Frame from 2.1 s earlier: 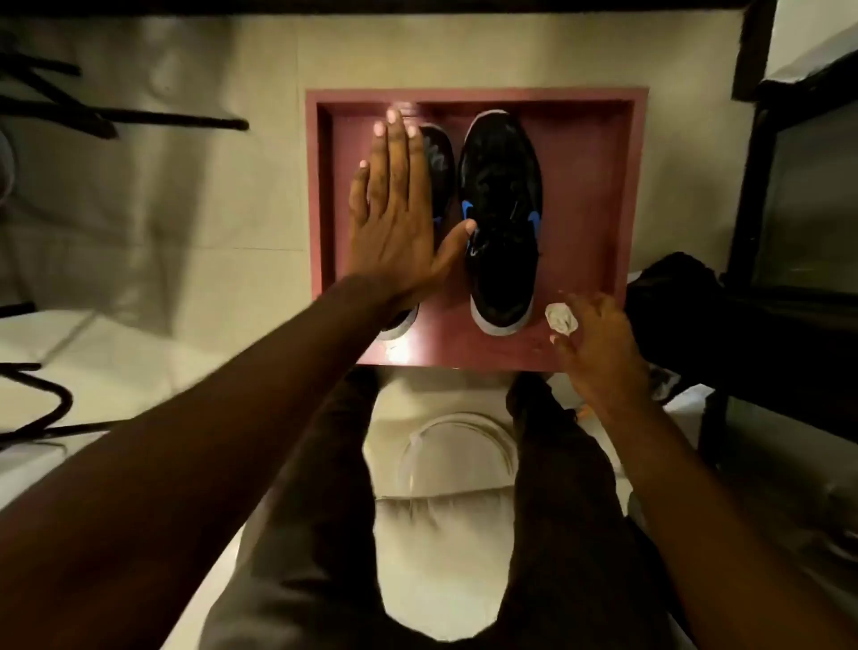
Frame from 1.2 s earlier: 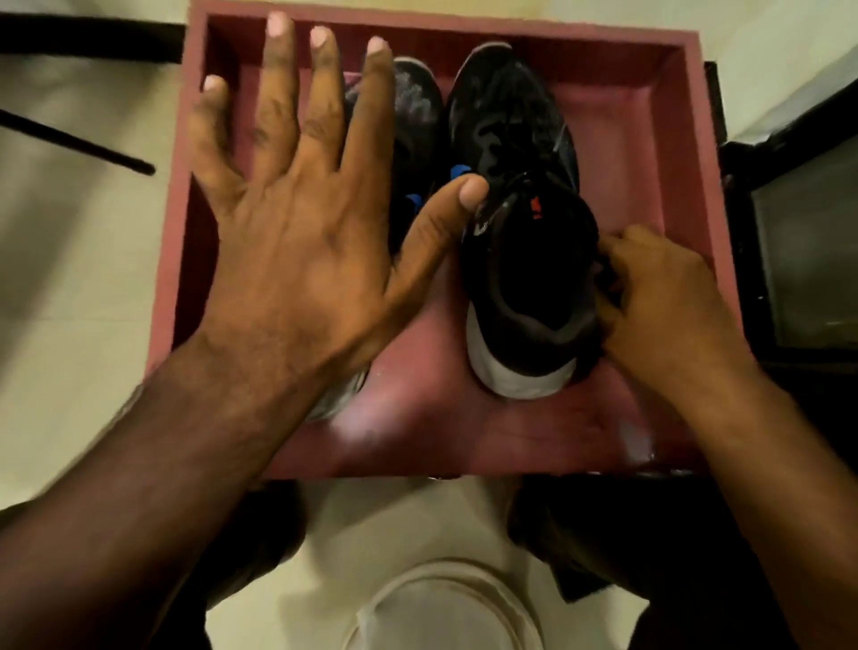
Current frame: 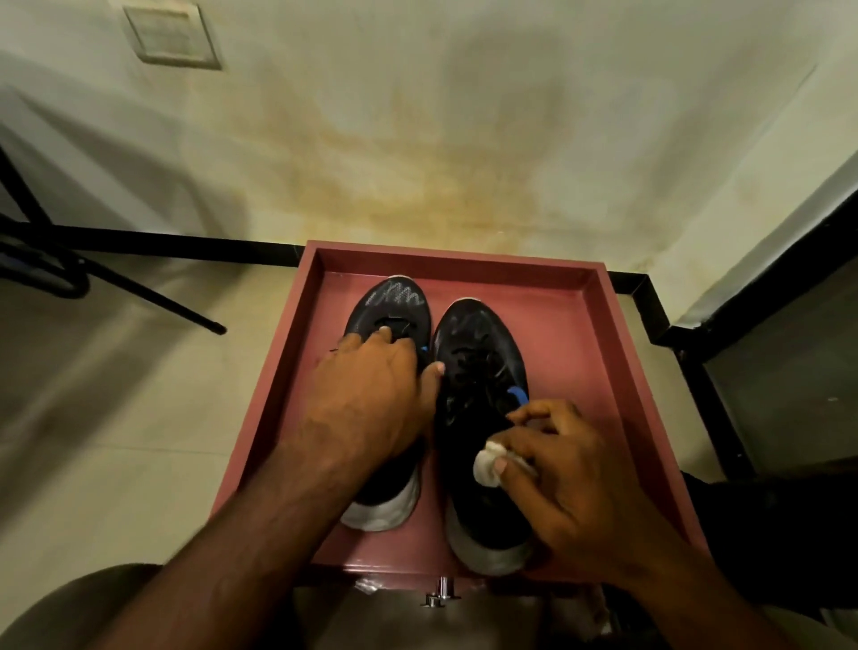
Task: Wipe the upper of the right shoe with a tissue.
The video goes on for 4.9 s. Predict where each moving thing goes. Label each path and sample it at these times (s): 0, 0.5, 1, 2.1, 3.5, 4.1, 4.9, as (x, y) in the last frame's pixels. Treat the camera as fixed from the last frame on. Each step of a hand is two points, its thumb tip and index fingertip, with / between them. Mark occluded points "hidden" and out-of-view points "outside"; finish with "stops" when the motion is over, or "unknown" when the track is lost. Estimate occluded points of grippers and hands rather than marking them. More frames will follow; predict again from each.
white crumpled tissue: (493, 465) (501, 353) (516, 345) (505, 340) (516, 412) (489, 370) (485, 334)
black sneaker with blue logo: (480, 429) (471, 448) (474, 452) (472, 450) (472, 462) (470, 453) (475, 452)
left hand: (442, 359)/(412, 356) (506, 448)/(474, 376) (509, 464)/(476, 378) (513, 465)/(473, 382) stops
right hand: (499, 462)/(486, 449) (510, 353)/(502, 343) (524, 340)/(522, 329) (520, 330)/(510, 322) (517, 398)/(514, 401) (496, 362)/(487, 352) (503, 325)/(492, 314)

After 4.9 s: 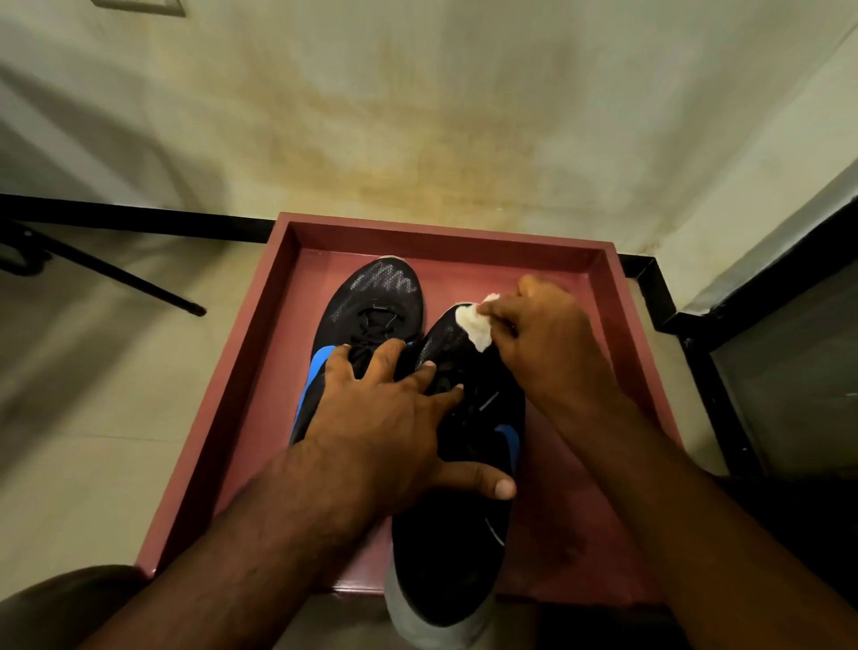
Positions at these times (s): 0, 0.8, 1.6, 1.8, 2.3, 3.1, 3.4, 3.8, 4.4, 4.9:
white crumpled tissue: (476, 323) (479, 375) (485, 315) (444, 329) (469, 361) (464, 352) (494, 352) (477, 382) (481, 316) (493, 351)
right hand: (496, 312)/(484, 300) (488, 373)/(500, 378) (513, 313)/(500, 303) (453, 349)/(441, 308) (494, 350)/(476, 322) (480, 368)/(473, 354) (517, 335)/(502, 323) (493, 376)/(489, 366) (502, 320)/(487, 298) (505, 353)/(503, 349)

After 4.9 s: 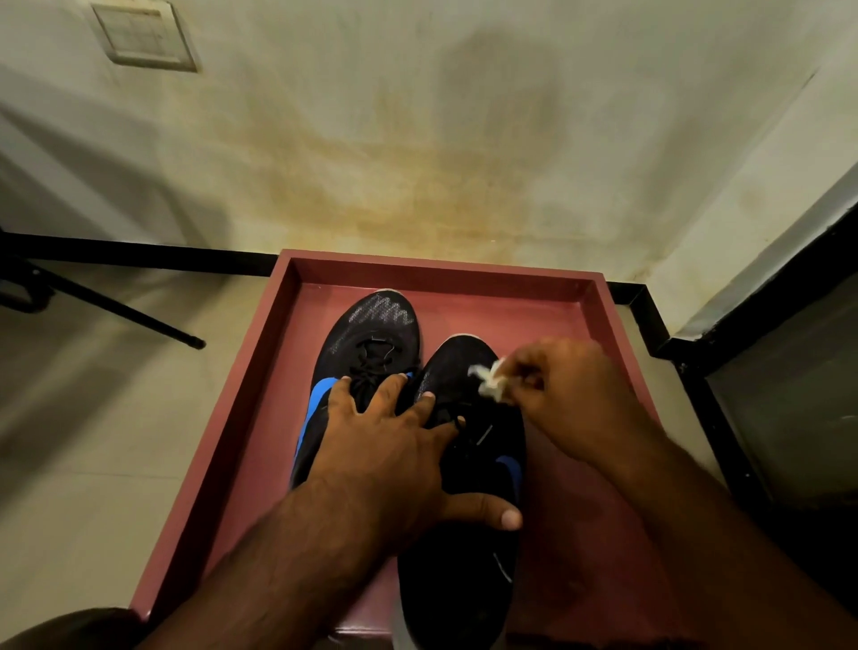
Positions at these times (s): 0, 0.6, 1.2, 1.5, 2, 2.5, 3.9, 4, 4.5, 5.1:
white crumpled tissue: (489, 381) (494, 368) (516, 408) (547, 363) (548, 371) (555, 341) (526, 346) (512, 354) (508, 381) (515, 418)
black sneaker with blue logo: (465, 482) (466, 484) (467, 486) (513, 464) (519, 481) (535, 456) (454, 443) (453, 445) (477, 443) (497, 455)
left hand: (512, 521)/(466, 411) (516, 521)/(468, 411) (481, 527)/(424, 402) (455, 452)/(451, 462) (485, 485)/(493, 423) (538, 500)/(532, 364) (470, 448)/(450, 448) (471, 471)/(455, 475) (521, 498)/(524, 484) (542, 502)/(493, 360)
right hand: (502, 382)/(500, 378) (509, 367)/(499, 368) (521, 404)/(518, 402) (545, 355)/(554, 368) (550, 369)/(554, 375) (554, 332)/(554, 328) (546, 352)/(532, 333) (511, 374)/(501, 351) (515, 389)/(508, 378) (513, 401)/(509, 393)

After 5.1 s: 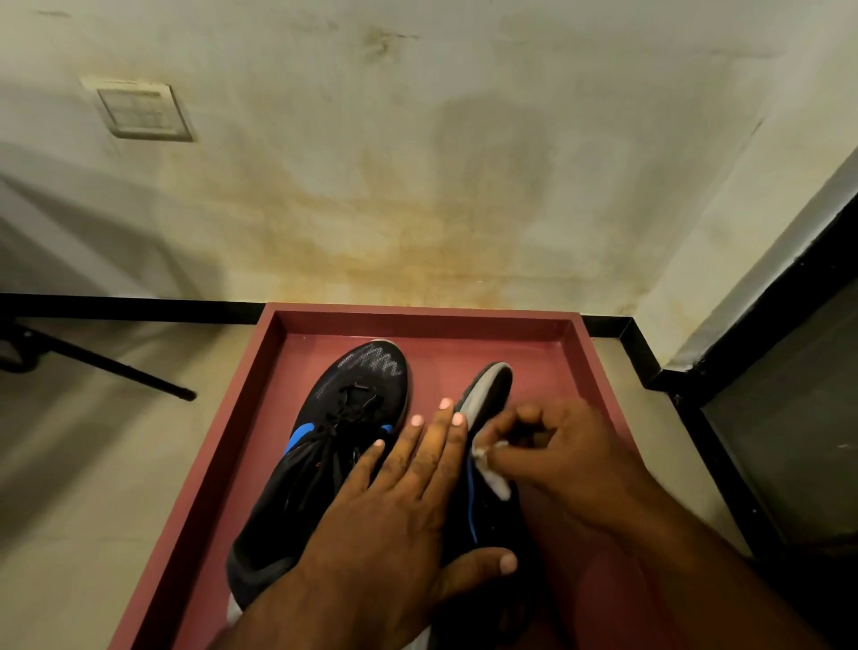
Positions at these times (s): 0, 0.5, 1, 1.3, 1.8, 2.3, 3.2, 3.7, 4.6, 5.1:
white crumpled tissue: (489, 468) (512, 395) (517, 384) (514, 408) (522, 385) (539, 380) (475, 484) (482, 547) (483, 530) (482, 486)
black sneaker with blue logo: (469, 509) (483, 502) (493, 513) (488, 510) (493, 512) (498, 508) (477, 538) (466, 553) (469, 556) (479, 549)
left hand: (516, 559)/(464, 410) (527, 560)/(473, 411) (539, 575)/(480, 420) (539, 585)/(480, 423) (549, 586)/(487, 420) (503, 502)/(504, 402) (504, 649)/(472, 410) outside/(475, 420) stops
right hand: (488, 451)/(483, 443) (508, 399)/(510, 391) (501, 399)/(502, 396) (517, 403)/(517, 398) (518, 395)/(518, 389) (545, 380)/(551, 376) (479, 470)/(471, 456) (484, 529)/(471, 513) (489, 520)/(478, 508) (483, 421)/(472, 419)

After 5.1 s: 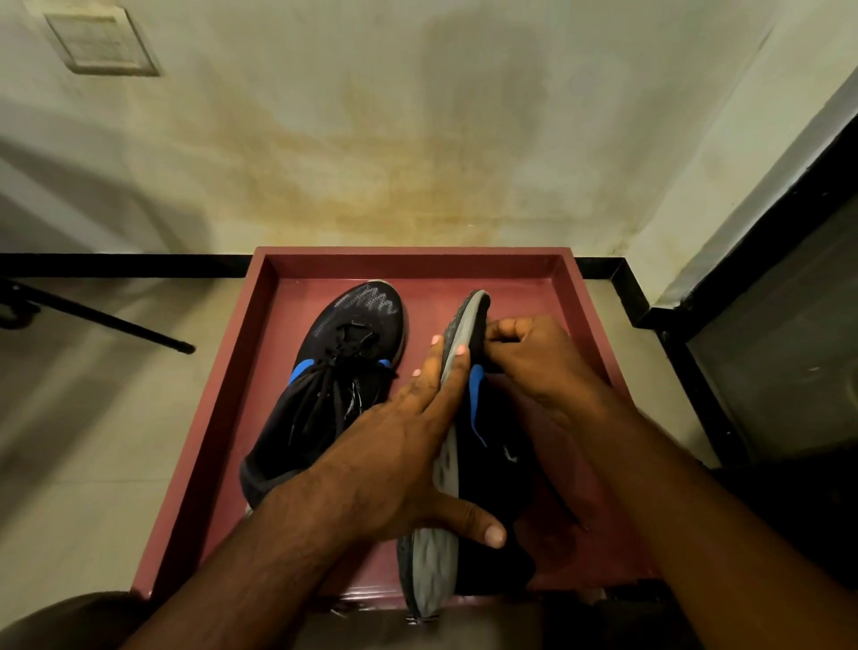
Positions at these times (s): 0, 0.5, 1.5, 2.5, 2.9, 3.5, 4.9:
white crumpled tissue: (475, 405) (473, 370) (507, 523) (509, 296) (505, 326) hidden (474, 544)
left hand: (504, 542)/(470, 339) (501, 540)/(464, 339) (508, 555)/(477, 341) (511, 542)/(467, 350) (513, 539)/(473, 350) (509, 543)/(474, 349) (463, 395)/(482, 333)
right hand: (475, 350)/(465, 349) (475, 373)/(468, 372) (506, 502)/(492, 499) (527, 316)/(521, 299) (494, 350)/(487, 354) (484, 331)/(487, 323) (470, 544)/(459, 542)

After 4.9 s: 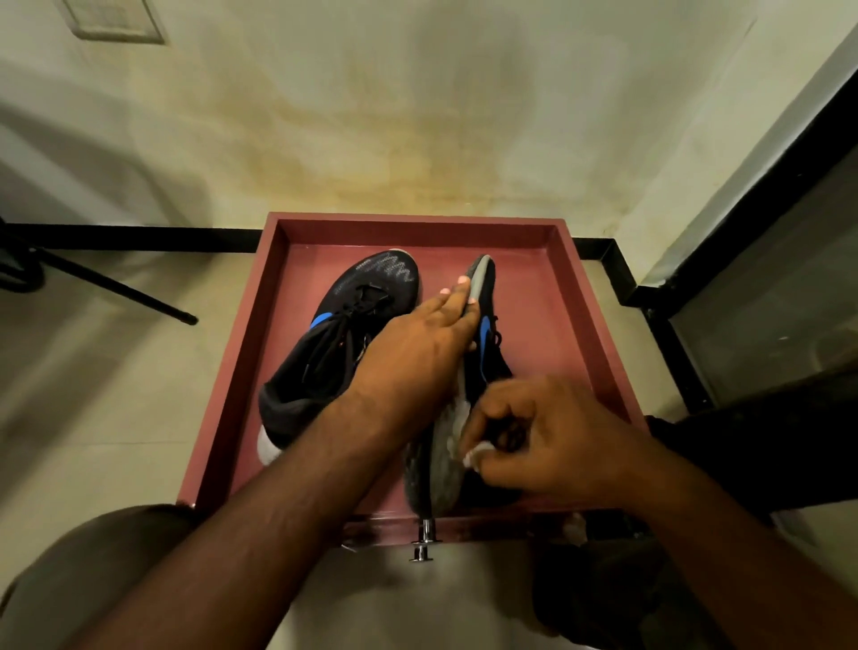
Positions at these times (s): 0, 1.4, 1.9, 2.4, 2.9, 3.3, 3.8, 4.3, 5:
white crumpled tissue: (477, 456) (413, 427) (452, 381) (461, 455) (467, 411) (477, 394) (468, 448) (591, 331) (577, 321)
black sneaker with blue logo: (469, 386) (465, 381) (461, 385) (456, 382) (451, 383) (451, 383) (457, 381) (461, 373) (480, 336)
left hand: (466, 342)/(483, 287) (445, 352)/(467, 297) (448, 355)/(476, 301) (447, 357)/(470, 298) (442, 353)/(463, 297) (443, 353)/(468, 293) (451, 354)/(475, 293) (512, 446)/(531, 417) (433, 245)/(476, 279)
right hand: (474, 457)/(464, 454) (440, 451)/(434, 442) (462, 395)/(454, 382) (437, 466)/(439, 453) (456, 424)/(461, 414) (464, 407)/(461, 396) (447, 459)/(453, 447) (597, 302)/(607, 306) (579, 295)/(595, 296)

